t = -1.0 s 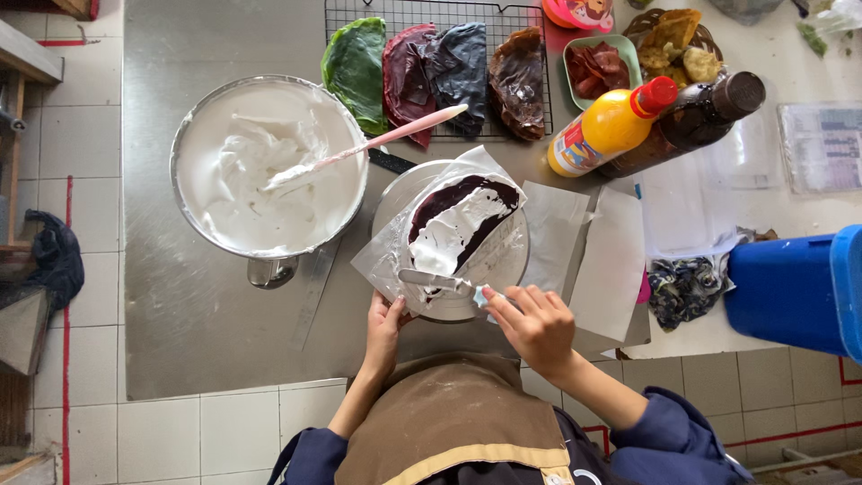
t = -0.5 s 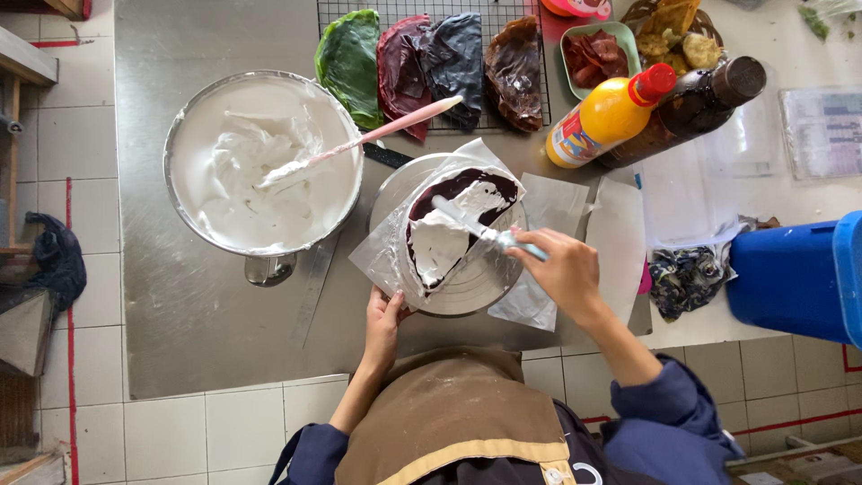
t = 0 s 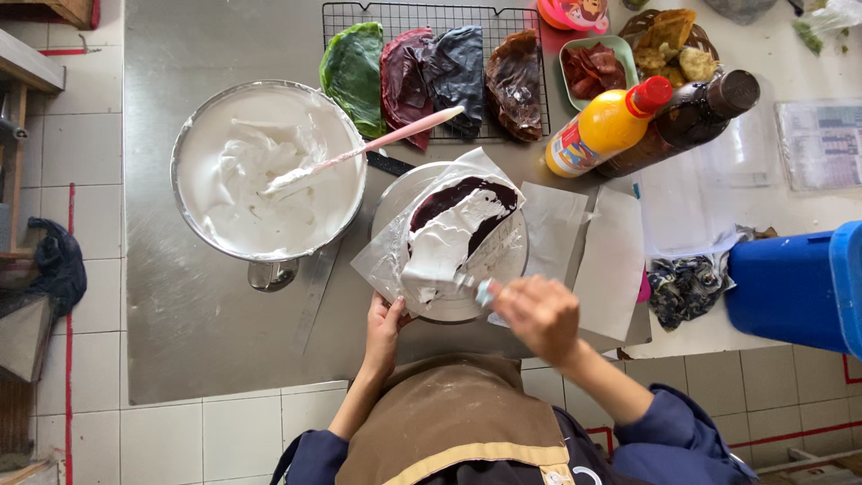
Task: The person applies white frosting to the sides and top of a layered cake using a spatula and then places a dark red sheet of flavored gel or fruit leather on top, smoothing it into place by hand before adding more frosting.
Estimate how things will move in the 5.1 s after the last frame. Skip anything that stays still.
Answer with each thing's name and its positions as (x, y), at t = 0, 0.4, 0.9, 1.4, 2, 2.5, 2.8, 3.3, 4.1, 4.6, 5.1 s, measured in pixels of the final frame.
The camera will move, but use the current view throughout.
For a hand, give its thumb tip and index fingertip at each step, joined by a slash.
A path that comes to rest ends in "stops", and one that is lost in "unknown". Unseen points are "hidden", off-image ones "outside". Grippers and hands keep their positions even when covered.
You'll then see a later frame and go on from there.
offset spatula with light blue handle: (465, 283) (461, 295) (481, 261) (472, 248) (479, 228) (468, 252) (477, 228) (460, 257) (486, 207) (490, 203) (480, 214)
left hand: (400, 300)/(399, 280) (400, 301)/(400, 281) (398, 300)/(398, 280) (399, 301)/(399, 282) (398, 304)/(400, 285) (375, 293)/(386, 274) (378, 294)/(392, 286) (372, 294)/(388, 275) (379, 303)/(398, 291) (385, 304)/(403, 293) (390, 298)/(406, 295)
right hand: (495, 291)/(501, 280) (485, 303)/(488, 292) (494, 283)/(495, 269) (492, 265)/(494, 253) (496, 252)/(504, 248) (493, 262)/(501, 255) (494, 249)/(500, 236) (482, 270)/(491, 258) (499, 226)/(507, 226) (499, 227)/(506, 214) (494, 230)/(504, 222)

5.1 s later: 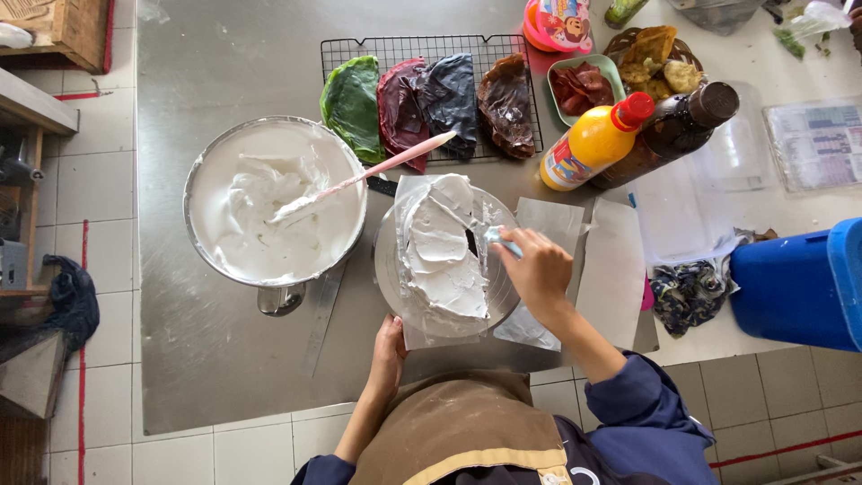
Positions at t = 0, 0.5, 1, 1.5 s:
offset spatula with light blue handle: (481, 229) (500, 199) (475, 275) (488, 280)
left hand: (398, 314)/(413, 312) (385, 309)/(403, 303) (373, 299)/(388, 283) (379, 316)/(410, 302)
right hand: (496, 243)/(504, 235) (516, 217)/(530, 208) (495, 288)/(498, 274) (508, 298)/(513, 283)

